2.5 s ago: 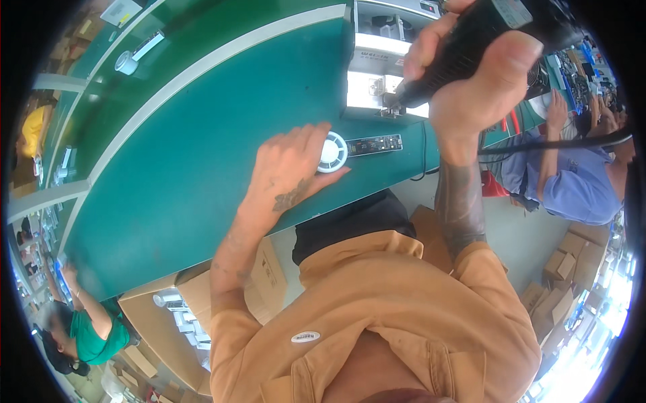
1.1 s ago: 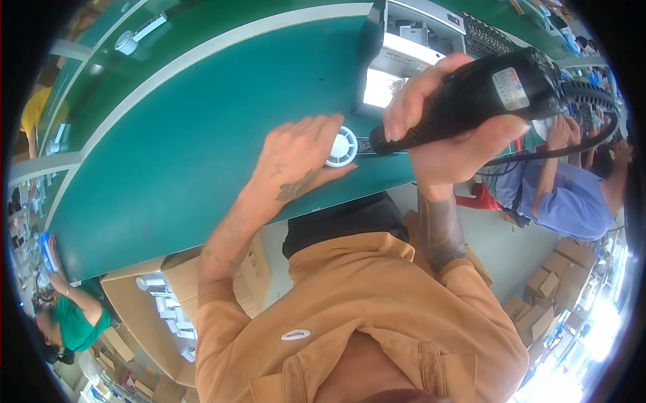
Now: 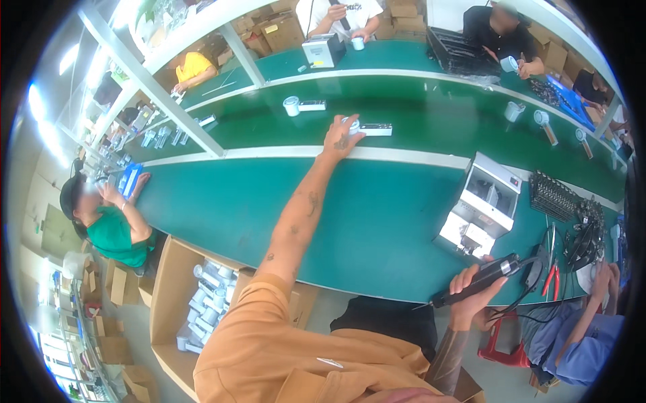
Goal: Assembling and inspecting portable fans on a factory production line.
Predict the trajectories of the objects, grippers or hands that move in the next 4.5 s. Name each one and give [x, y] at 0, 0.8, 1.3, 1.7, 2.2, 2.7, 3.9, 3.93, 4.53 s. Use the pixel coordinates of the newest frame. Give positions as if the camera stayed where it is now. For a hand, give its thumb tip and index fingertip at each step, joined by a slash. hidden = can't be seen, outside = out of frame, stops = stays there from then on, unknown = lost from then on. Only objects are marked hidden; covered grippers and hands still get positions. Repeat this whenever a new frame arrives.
black electric screwdriver: [476, 281] [479, 279] [475, 285] [475, 280] [477, 283] [501, 274] [499, 277] [498, 278] [505, 270]
light blue handheld fan: [367, 129] [348, 127] stops
left hand: [361, 137]/[355, 116] [320, 137]/[319, 130] [347, 167]/[342, 147] [357, 155]/[340, 134] [475, 153]/[478, 141] [396, 154]/[403, 155] [467, 226]/[456, 217] [463, 240]/[450, 233] [473, 280]/[442, 288]
right hand: [507, 278]/[485, 255] [512, 273]/[494, 253] [508, 278]/[489, 258] [507, 275]/[486, 257] [508, 278]/[487, 261] [515, 278]/[494, 259] [513, 283]/[493, 266] [512, 282]/[492, 265] [515, 281]/[495, 259]

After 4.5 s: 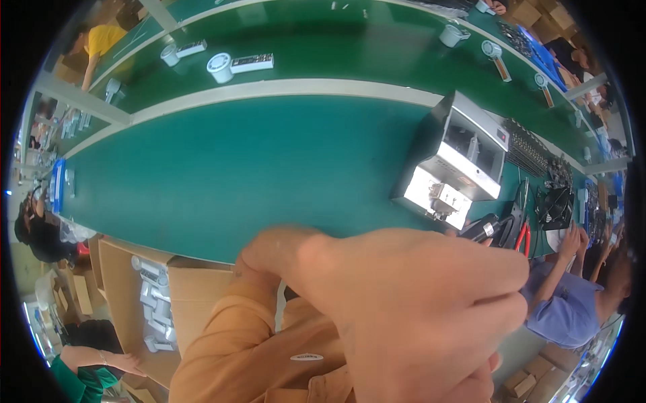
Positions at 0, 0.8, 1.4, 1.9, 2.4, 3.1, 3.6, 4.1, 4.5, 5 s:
black electric screwdriver: [478, 231] [468, 243] [461, 244] [459, 247] [458, 248] [445, 243] [442, 239] [446, 239] [446, 239] [442, 234]
left hand: [507, 333]/[464, 352] [505, 352]/[484, 337] [503, 331]/[474, 354] [455, 387]/[448, 362] [490, 350]/[473, 336] [424, 383]/[427, 351] [427, 380]/[410, 354] [404, 392]/[392, 389] [395, 388]/[393, 380] [403, 388]/[393, 375]
right hand: [489, 242]/[467, 218] [493, 243]/[471, 221] [491, 241]/[469, 218] [491, 240]/[468, 216] [491, 240]/[468, 218] [476, 236]/[451, 217] [474, 232]/[449, 212] stops

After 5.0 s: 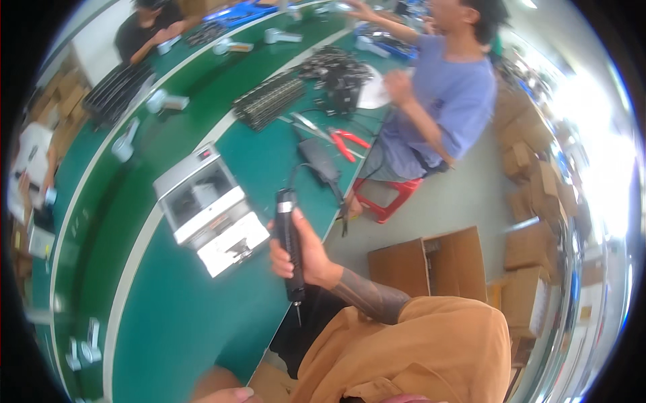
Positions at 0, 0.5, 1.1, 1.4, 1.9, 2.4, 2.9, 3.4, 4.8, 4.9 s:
black electric screwdriver: [289, 245] [302, 242] [305, 246] [299, 241] [330, 249] [215, 190] [285, 199] [278, 200] [278, 193] [277, 201]
light blue handheld fan: [125, 142] [125, 142] [125, 142] [124, 132] [116, 287] [249, 299] [247, 299] [247, 294] [245, 286] [245, 285]
left hand: outside outside [132, 144]/[119, 136] [125, 148]/[123, 142] [117, 297]/[108, 284] [253, 308]/[261, 289] [253, 311]/[262, 291] [254, 309]/[261, 288] [252, 301]/[258, 281] [252, 299]/[258, 280]
right hand: [302, 208]/[271, 228] [316, 206]/[285, 222] [322, 224]/[286, 242] [318, 220]/[282, 239] [335, 215]/[299, 221] [232, 210]/[190, 194] [327, 212]/[241, 155] [311, 202]/[240, 169] [313, 200]/[246, 196] [311, 202]/[244, 196]

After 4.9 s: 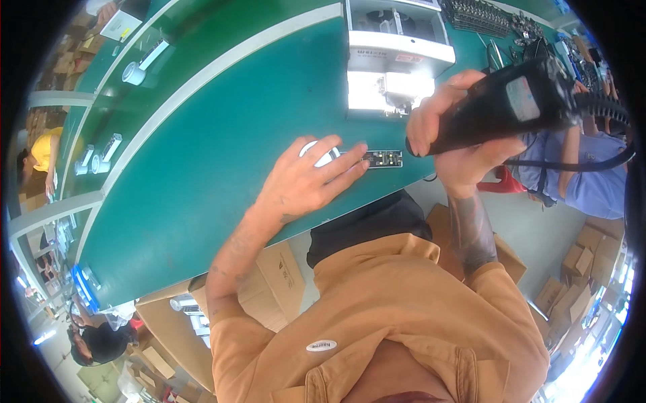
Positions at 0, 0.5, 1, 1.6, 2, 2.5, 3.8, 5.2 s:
black electric screwdriver: [490, 109] [475, 29] [496, 92] [497, 115] [470, 19] [439, 30] [521, 74] [448, 32]
light blue handheld fan: [348, 157] [352, 151] [354, 146] [355, 140] [376, 131] [369, 128] [381, 122] [392, 116]
left hand: [339, 176]/[362, 161] [345, 170]/[366, 154] [347, 164]/[365, 149] [349, 157]/[367, 144] [368, 144]/[384, 121] [370, 141]/[359, 102] [379, 133]/[374, 96] [389, 126]/[385, 90]
right hand: [536, 149]/[440, 70] [533, 73]/outside [538, 128]/[463, 36] [524, 154]/[451, 77] [522, 43]/outside [489, 52]/[400, 5] [565, 136]/[532, 28] [483, 42]/[425, 8]

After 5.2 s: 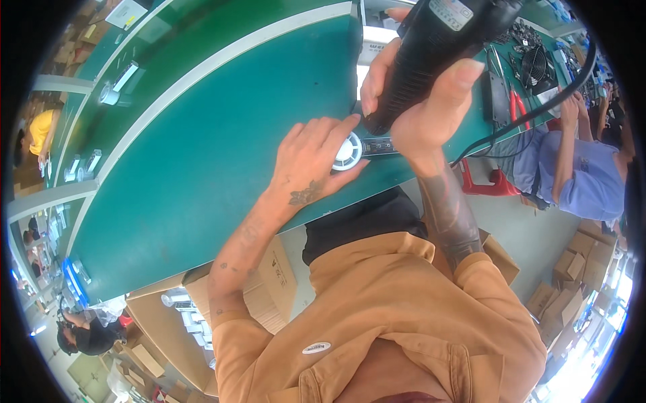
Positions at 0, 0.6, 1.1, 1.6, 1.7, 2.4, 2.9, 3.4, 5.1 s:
black electric screwdriver: [424, 55] [451, 67] [496, 67] [504, 71] [506, 69] [511, 107] [518, 121] [516, 110] [476, 104]
light blue handheld fan: [363, 149] [376, 141] [381, 142] [397, 142] [399, 142] [418, 141] [432, 143] [317, 55] [117, 76]
left hand: [359, 160]/[356, 119] [365, 155]/[366, 116] [367, 156]/[370, 116] [376, 155]/[380, 118] [379, 155]/[381, 117] [389, 152]/[397, 114] [394, 150]/[400, 112] [259, 81]/[241, 62] [233, 67]/[225, 54]
right hand: [474, 73]/[397, 21] [499, 102]/[403, 28] [587, 146]/[497, 10] [571, 60]/[529, 5] [560, 65]/[545, 22] [571, 137]/[473, 34] [554, 180]/[463, 76] [536, 93]/[498, 80] [379, 165]/[376, 155]

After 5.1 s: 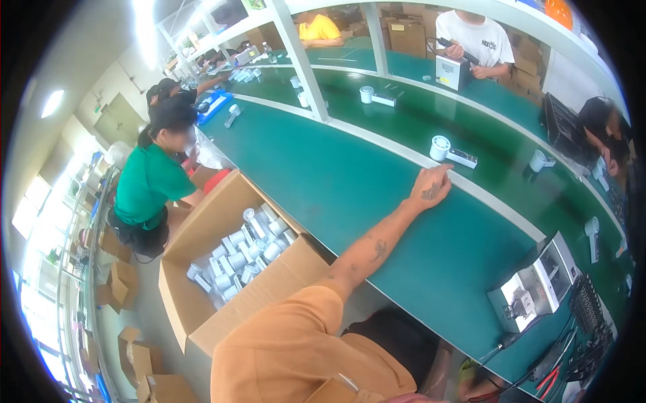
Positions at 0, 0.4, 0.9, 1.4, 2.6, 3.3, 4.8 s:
right hand: [431, 331]/[436, 325] [430, 337]/[438, 331] [420, 327]/[440, 321] [418, 326]/[427, 318] [423, 325]/[428, 318] [425, 325]/[431, 318] [419, 322]/[433, 313]

